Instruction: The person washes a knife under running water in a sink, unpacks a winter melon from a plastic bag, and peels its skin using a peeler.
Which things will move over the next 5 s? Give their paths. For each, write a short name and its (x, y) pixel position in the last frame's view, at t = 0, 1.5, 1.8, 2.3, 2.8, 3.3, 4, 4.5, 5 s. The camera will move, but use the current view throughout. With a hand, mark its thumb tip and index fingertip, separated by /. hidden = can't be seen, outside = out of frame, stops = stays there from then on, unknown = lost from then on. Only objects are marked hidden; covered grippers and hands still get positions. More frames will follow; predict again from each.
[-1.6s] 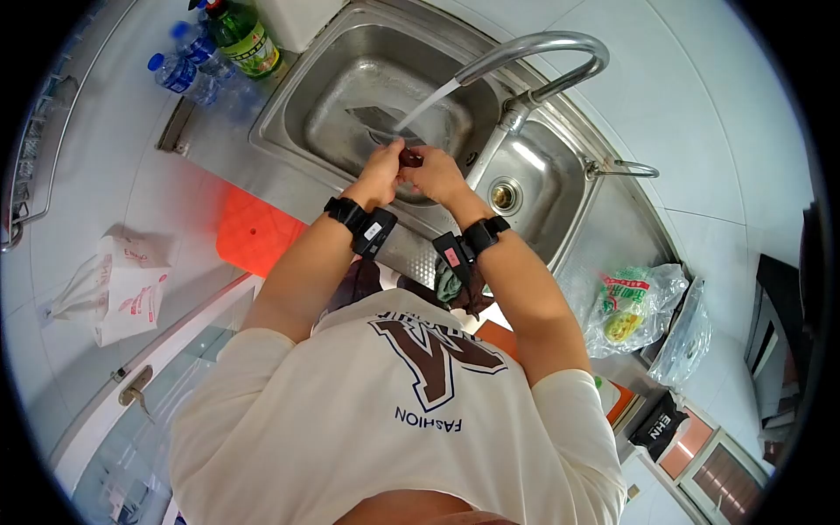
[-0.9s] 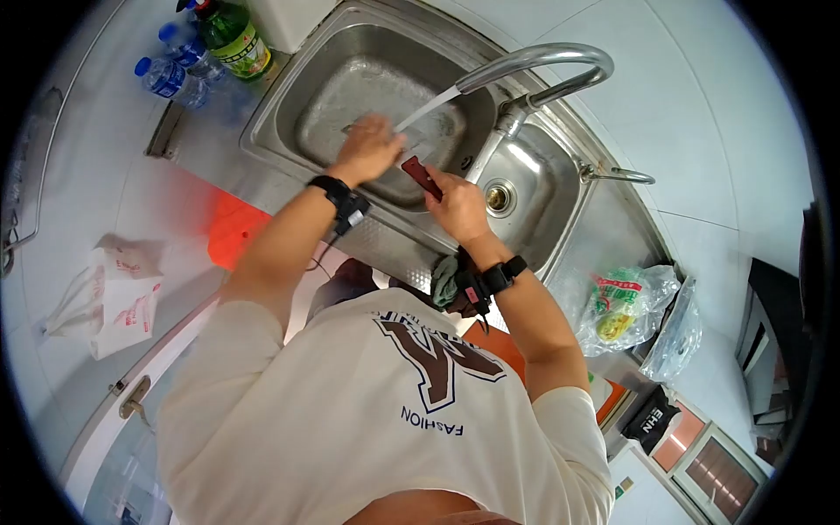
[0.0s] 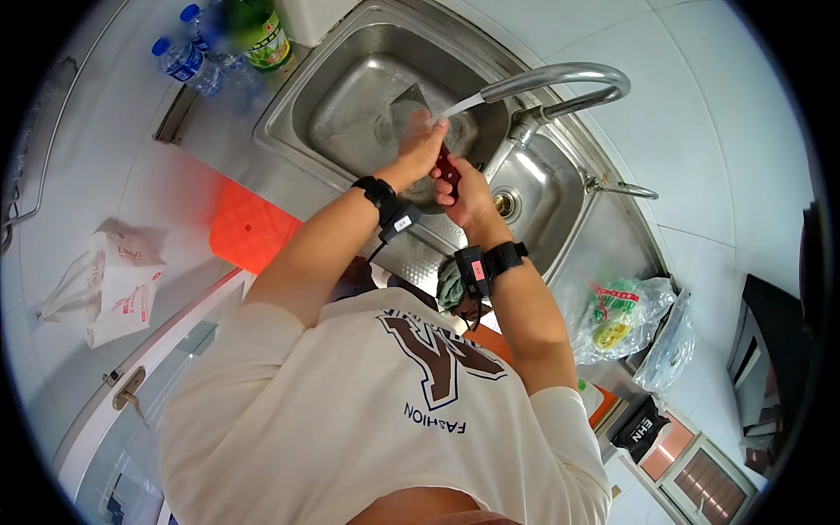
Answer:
cleaver with red handle: (423, 131) (432, 128) (422, 142) (443, 168) (507, 212) (590, 325) (607, 385) (612, 359) (612, 352)
orange cabinet door with metal back: hidden (547, 380) (547, 380) (547, 380) (533, 411) (542, 412) (567, 413) (565, 409) (556, 396)
chrome faucet lever: (501, 155) (515, 145) (534, 169) stops
left hand: (442, 117)/(426, 117) (411, 144)/(405, 153) (369, 159)/(378, 135) (390, 177)/(409, 159) (459, 234)/(481, 210) (551, 346)/(582, 337) (594, 382)/(605, 379) (598, 372)/(608, 373) (598, 369)/(607, 365)
right hand: (452, 156)/(441, 158) (524, 130)/(516, 128) (536, 185)/(530, 176) (517, 393)/(516, 390) (501, 423)/(497, 418) (502, 425)/(495, 419) (543, 419)/(547, 419) (563, 412)/(568, 411) (559, 406)/(566, 408)

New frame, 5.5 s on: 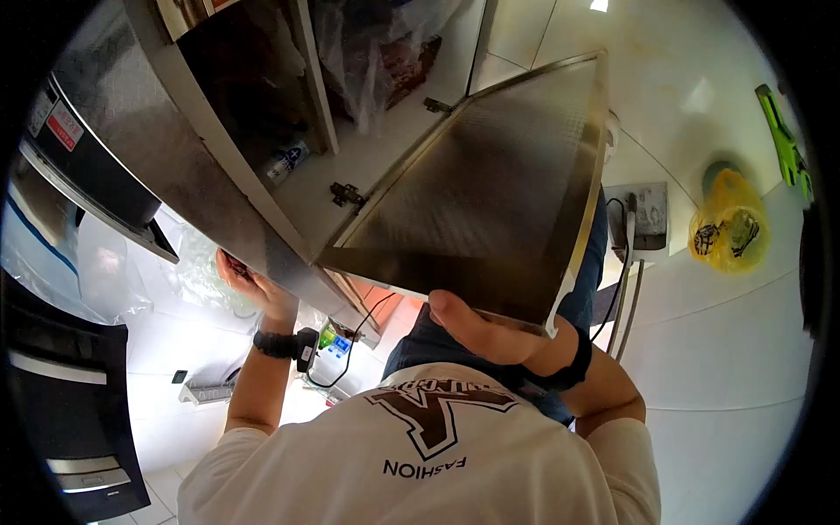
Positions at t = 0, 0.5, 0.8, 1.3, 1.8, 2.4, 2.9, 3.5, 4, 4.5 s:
cleaver with red handle: (236, 266) (225, 246) (194, 207) (214, 190) (218, 175) (210, 190) (225, 199) stops
orange cabinet door with metal back: (486, 197) (484, 172) (451, 157) (327, 193) (211, 204) hidden hidden hidden hidden hidden
left hand: (251, 270)/(220, 251) (250, 266)/(223, 248) (249, 267)/(220, 251) (252, 264)/(222, 249) (244, 269)/(217, 255) (239, 281)/(217, 279) (277, 359)/(264, 361) (305, 330)/(296, 324) (235, 298)/(238, 270) (229, 298)/(235, 272)
right hand: (435, 299)/(416, 279) (446, 279)/(419, 281) (404, 266)/(394, 247) (341, 220)/(317, 191) (249, 142)/(267, 38) (339, 254)/(360, 164) (403, 399)/(424, 375) (277, 355)/(271, 330) (227, 278)/(207, 246) (246, 290)/(208, 263)

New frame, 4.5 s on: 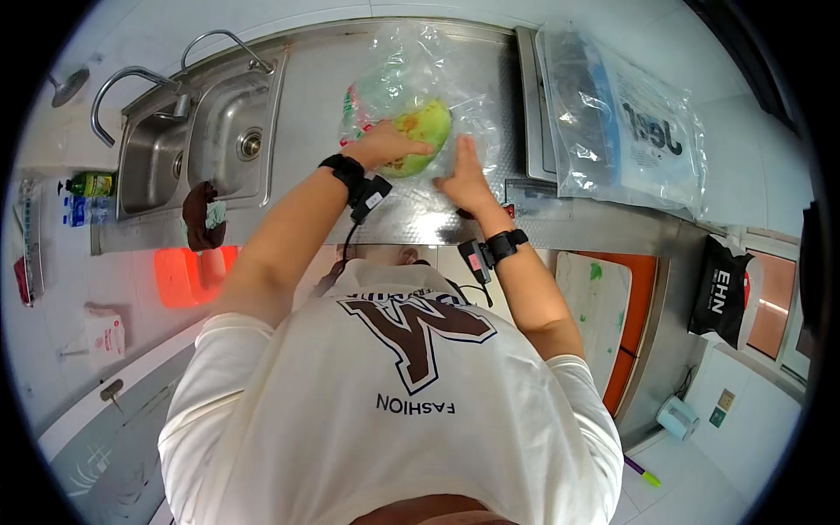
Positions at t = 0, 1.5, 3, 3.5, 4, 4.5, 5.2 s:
green winter melon: (415, 138) (128, 164) (243, 175) (267, 173) (295, 163) (301, 168) (296, 179)
clear plastic bag with red and green print: (420, 105) (412, 116) (449, 117) (463, 106) (464, 89) (481, 92) (474, 99)
thin plain clear plastic bag: hidden (243, 155) (317, 181) (336, 183) (353, 180) (369, 184) (353, 188)
left hand: (430, 152)/(415, 134) (113, 193)/(149, 142) (207, 193)/(254, 174) (231, 193)/(273, 179) (263, 176)/(294, 167) (269, 177)/(300, 168) (265, 189)/(297, 180)
right hand: (436, 177)/(461, 132) (458, 141)/(455, 120) (469, 128)/(474, 122) (473, 133)/(476, 130) (500, 89)/(506, 90) (508, 99)/(512, 88) (501, 71)/(496, 74)

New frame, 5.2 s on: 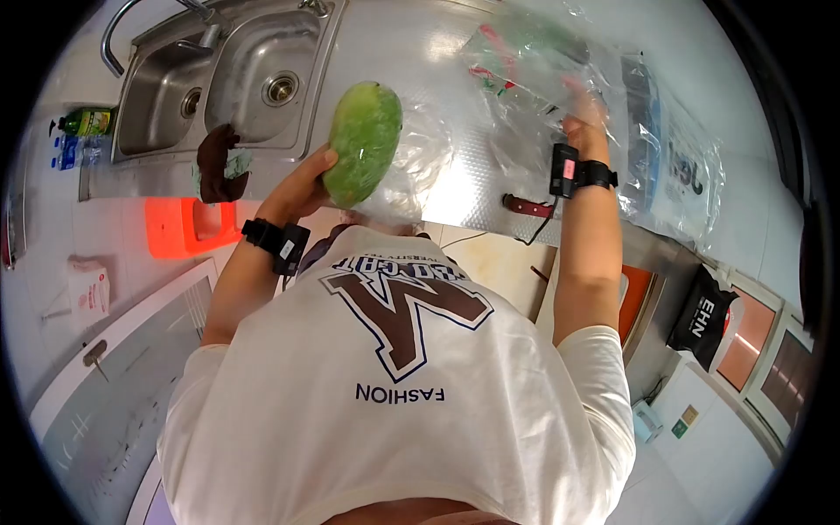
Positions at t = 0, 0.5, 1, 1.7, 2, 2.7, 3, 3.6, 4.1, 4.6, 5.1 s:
green winter melon: (362, 143) (390, 131) (404, 135) (397, 136) (397, 136) (393, 140) (397, 140) (399, 134) (396, 120) (403, 115) (405, 110)
clear plastic bag with red and green print: (542, 98) (520, 100) stops
thin plain clear plastic bag: (411, 160) (421, 164) (395, 186) stops
metal peeler: hidden (474, 138) (453, 149) (431, 154) (448, 163) (451, 155) (418, 165) (412, 163) (408, 130) (420, 128) (416, 117)
left hand: (332, 150)/(357, 143) (390, 155)/(373, 112) (402, 157)/(373, 108) (419, 153)/(423, 142) (397, 145)/(400, 130) (400, 168)/(374, 109) (402, 182)/(365, 110) (405, 180)/(366, 111) (407, 161)/(358, 106) (421, 150)/(368, 91) (422, 142)/(369, 93)
right hand: (578, 83)/(571, 83) (472, 152)/(464, 149) (458, 178)/(457, 156) (443, 184)/(437, 162) (454, 191)/(453, 170) (445, 184)/(456, 163) (421, 199)/(419, 171) (417, 197)/(413, 168) (414, 163)/(409, 134) (421, 170)/(427, 141) (423, 153)/(422, 127)

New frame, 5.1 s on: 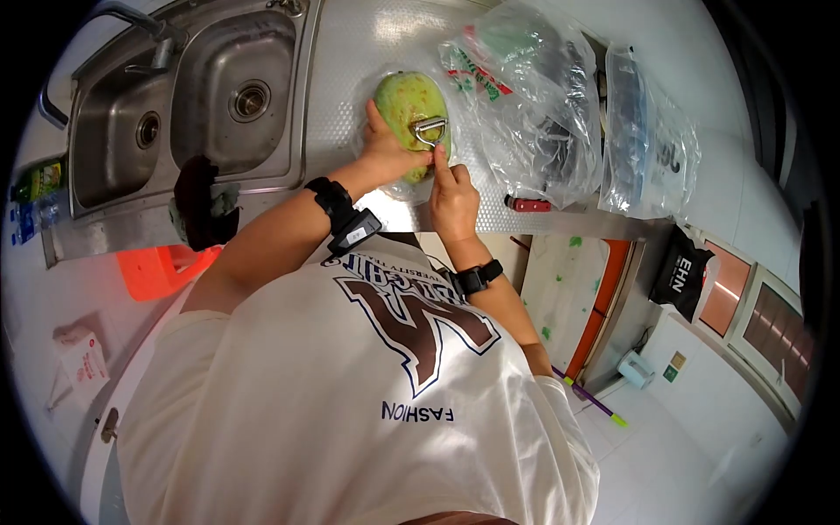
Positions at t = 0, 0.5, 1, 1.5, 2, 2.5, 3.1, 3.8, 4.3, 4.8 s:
green winter melon: (411, 123) (411, 111) (408, 109) (415, 128) (418, 134) (418, 134) (416, 128) (416, 115) (426, 109) (427, 108)
metal peeler: (430, 135) (429, 105) (414, 63) (469, 56) (480, 122) (493, 148) (426, 160) (419, 134) (439, 120) (437, 128)
strip of green melon peel: hidden hidden hidden (426, 78) (449, 134) (367, 139) (368, 122) stops
left hand: (431, 157)/(365, 103) (433, 140)/(363, 94) (434, 132)/(365, 89) (420, 157)/(379, 104) (432, 141)/(426, 133) (369, 137)/(343, 105) (434, 178)/(376, 116) (429, 165)/(377, 104) (446, 142)/(391, 83) (440, 151)/(387, 93)
right hand: (440, 173)/(439, 146) (435, 143)/(436, 115) (432, 88)/(424, 72) (482, 77)/(478, 62) (485, 155)/(486, 134) (491, 181)/(498, 156) (434, 199)/(432, 171) (427, 170)/(423, 144) (453, 155)/(451, 127) (448, 169)/(445, 138)

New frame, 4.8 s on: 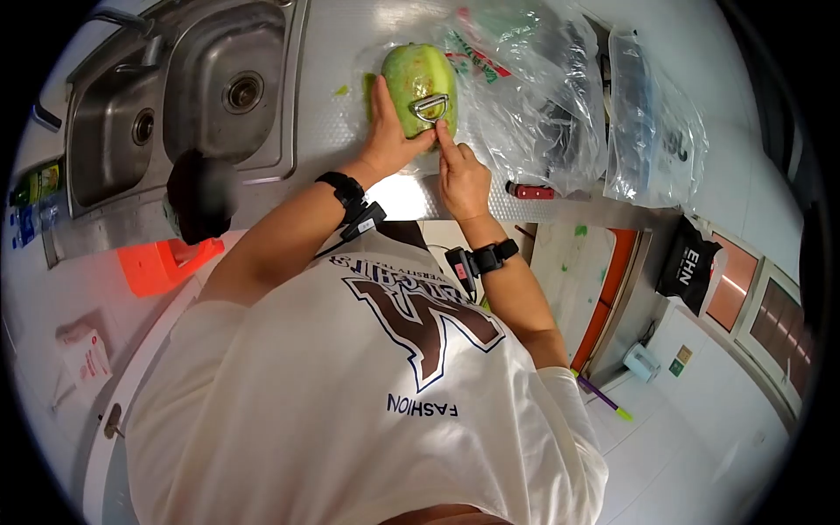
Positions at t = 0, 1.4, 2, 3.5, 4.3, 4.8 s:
green winter melon: (420, 92) (414, 112) (420, 112) (410, 109) (416, 115) (407, 118)
metal peeler: (430, 112) (423, 79) (414, 22) (429, 87) (479, 98) (447, 101)
strip of green melon peel: hidden hidden (408, 56) (392, 41) stops
left hand: (435, 136)/(378, 78) (431, 155)/(373, 90) (437, 153)/(381, 92) (434, 151)/(372, 86) (432, 138)/(373, 93) (418, 141)/(359, 79)
right hand: (443, 154)/(439, 122) (440, 117)/(432, 89) (427, 42)/(422, 33) (442, 128)/(441, 99) (472, 120)/(472, 112) (442, 120)/(433, 112)

